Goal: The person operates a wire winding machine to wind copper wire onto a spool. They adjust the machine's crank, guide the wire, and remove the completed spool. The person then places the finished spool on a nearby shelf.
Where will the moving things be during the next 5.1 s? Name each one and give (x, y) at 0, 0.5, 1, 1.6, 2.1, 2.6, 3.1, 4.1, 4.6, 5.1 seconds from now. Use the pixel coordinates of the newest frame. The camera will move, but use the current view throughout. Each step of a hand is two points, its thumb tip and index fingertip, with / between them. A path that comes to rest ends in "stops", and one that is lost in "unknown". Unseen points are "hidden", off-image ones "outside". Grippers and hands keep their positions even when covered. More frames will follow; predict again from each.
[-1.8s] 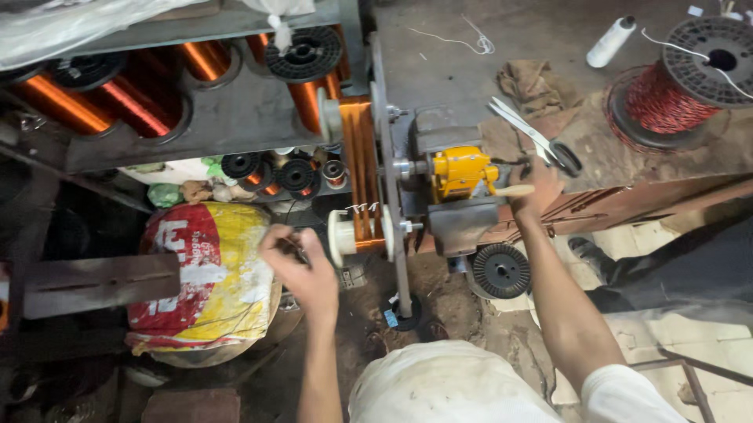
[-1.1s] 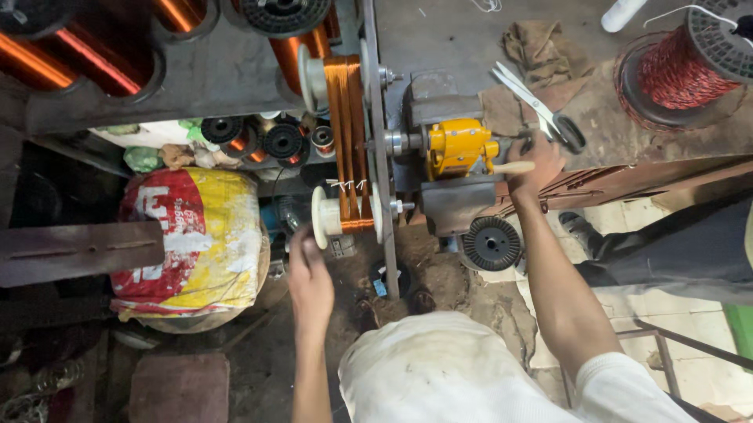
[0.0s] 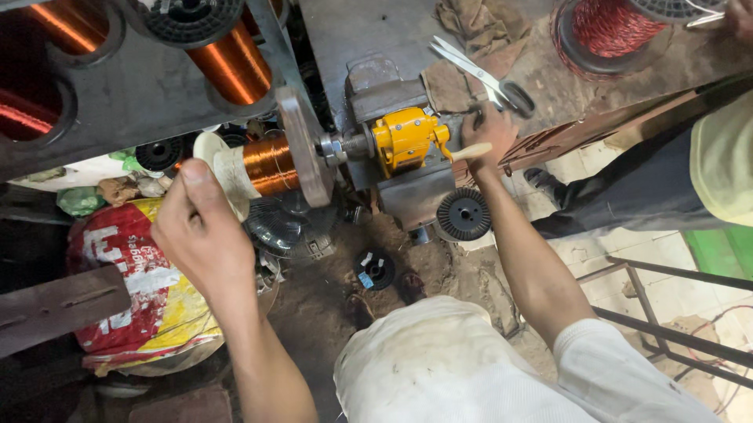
winding arm with two white bobbins and copper coil: (273, 165) (262, 148) (277, 129) (286, 141) (272, 142) (273, 139) (281, 134) stops
left hand: (192, 166)/(214, 187) (251, 173)/(246, 161) (280, 183)/(269, 161) (278, 183)/(274, 173) (264, 187)/(241, 147) (309, 175)/(252, 123) (306, 163)/(271, 122) (316, 160)/(298, 128) stops
right hand: (470, 110)/(472, 106) (470, 107)/(470, 103) (468, 108)/(471, 105) (483, 189)/(488, 183) (448, 304)/(452, 302) (437, 309)/(439, 305) (441, 306)/(442, 301) (444, 298)/(445, 294) (442, 301)/(444, 297) (444, 305)/(446, 300)

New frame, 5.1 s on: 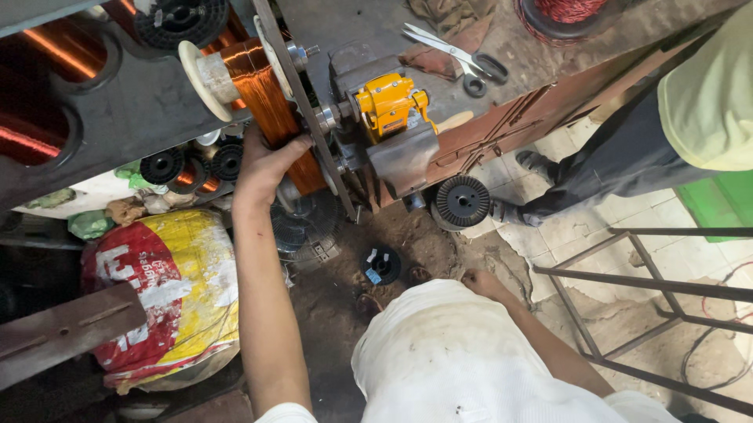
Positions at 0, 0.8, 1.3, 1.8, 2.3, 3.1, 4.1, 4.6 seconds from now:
winding arm with two white bobbins and copper coil: (277, 113) (279, 112) (286, 108) (290, 111) (290, 112) (290, 110) (288, 115) (296, 110)
yellow crank with wooden handle: (435, 125) (435, 125) (432, 89) (471, 91) (438, 117) (435, 113) (436, 120) (437, 105)
left hand: (305, 137)/(287, 110) (310, 137)/(292, 109) (314, 135)/(297, 103) (317, 134)/(303, 105) (317, 135)/(300, 106) (316, 136)/(302, 107) (315, 139)/(298, 110) (323, 134)/(305, 106)
right hand: (451, 275)/(452, 271) (474, 158)/(482, 139) (437, 95)/(422, 75) (490, 100)/(484, 80) (452, 124)/(440, 111) (444, 88)/(441, 81) (441, 96)/(436, 88) (434, 109)/(427, 92)

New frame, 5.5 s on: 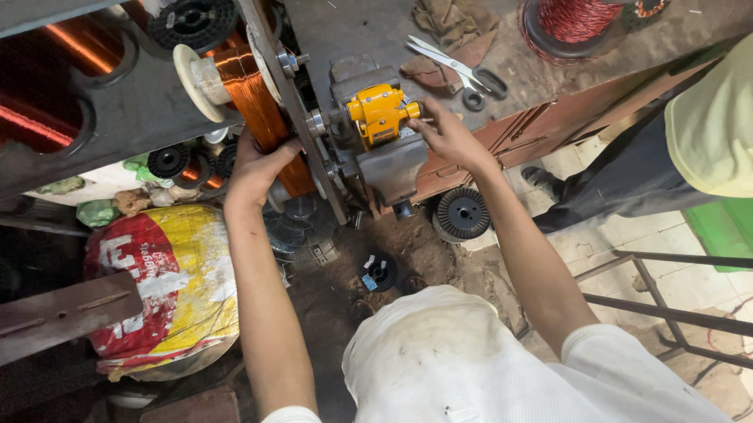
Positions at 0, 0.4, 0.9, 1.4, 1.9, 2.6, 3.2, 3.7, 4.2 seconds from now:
yellow crank with wooden handle: (418, 119) (428, 142) (420, 144) (434, 150) (448, 146) (436, 122) (467, 99) (419, 87) (422, 129)
right hand: (410, 123)/(409, 106) (411, 124)/(415, 133) (403, 129)/(410, 135) (402, 112)/(434, 137) (397, 119)/(431, 141) (407, 129)/(423, 121) (406, 122)/(419, 107) (389, 17)/(401, 22) (411, 112)/(412, 106)

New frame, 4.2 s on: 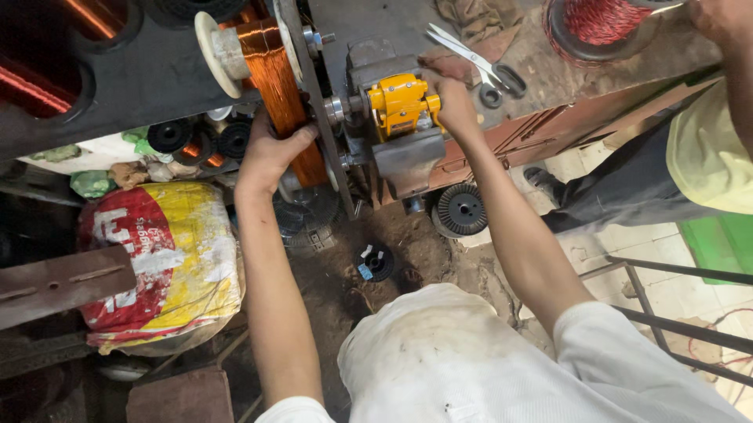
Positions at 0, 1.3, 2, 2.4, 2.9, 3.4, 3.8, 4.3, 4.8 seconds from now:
yellow crank with wooden handle: (438, 114) (432, 108) (461, 135) (432, 120) (430, 111) (431, 113) (442, 112) stops
left hand: (312, 131)/(298, 99) (307, 132)/(292, 102) (302, 136)/(284, 102) (305, 134)/(288, 102) (305, 135)/(289, 102) (306, 131)/(290, 97) (298, 205)/(234, 153) (327, 272)/(323, 261) (268, 203)/(276, 184)
right hand: (428, 96)/(429, 90) (432, 123)/(431, 97) (482, 155)/(469, 132) (443, 123)/(436, 114) (423, 124)/(424, 103) (422, 121)/(423, 110) (426, 90)/(424, 76) (392, 109)/(403, 98) (390, 112)/(401, 97)

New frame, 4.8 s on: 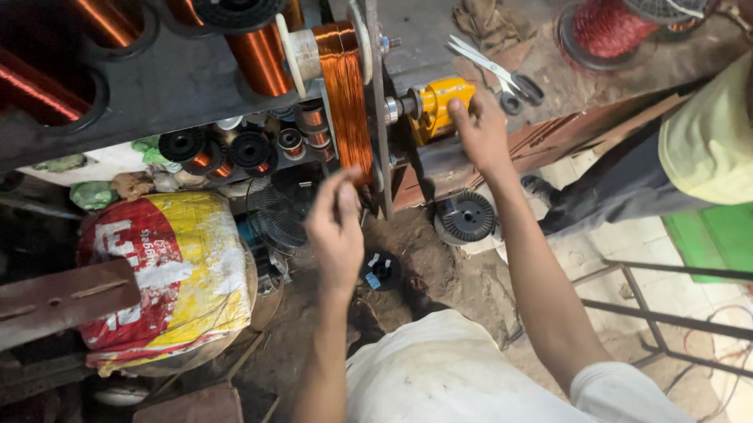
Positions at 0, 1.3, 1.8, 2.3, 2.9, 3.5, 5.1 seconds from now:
yellow crank with wooden handle: (494, 104) (494, 104) (494, 104) (477, 101) (477, 101) (471, 101) hidden
left hand: (353, 186)/(356, 169) (470, 179)/(438, 144) (476, 140)/(419, 122) (463, 132)/(419, 118) (461, 132)/(421, 119) (458, 131)/(418, 117) (310, 391)/(312, 385)
right hand: (453, 102)/(458, 90) (460, 97)/(473, 65) (460, 109)/(465, 77) (470, 110)/(466, 92) stops

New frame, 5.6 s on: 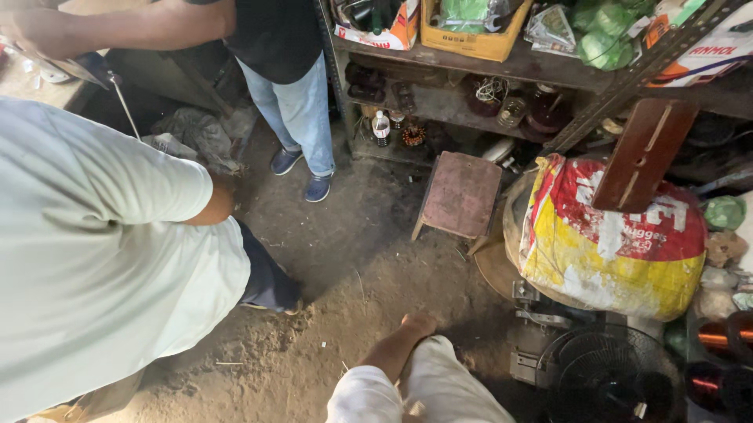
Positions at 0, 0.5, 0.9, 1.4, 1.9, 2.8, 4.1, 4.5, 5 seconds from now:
left hand: (438, 323)/(437, 322) (452, 345)/(447, 340) outside outside outside outside outside outside outside

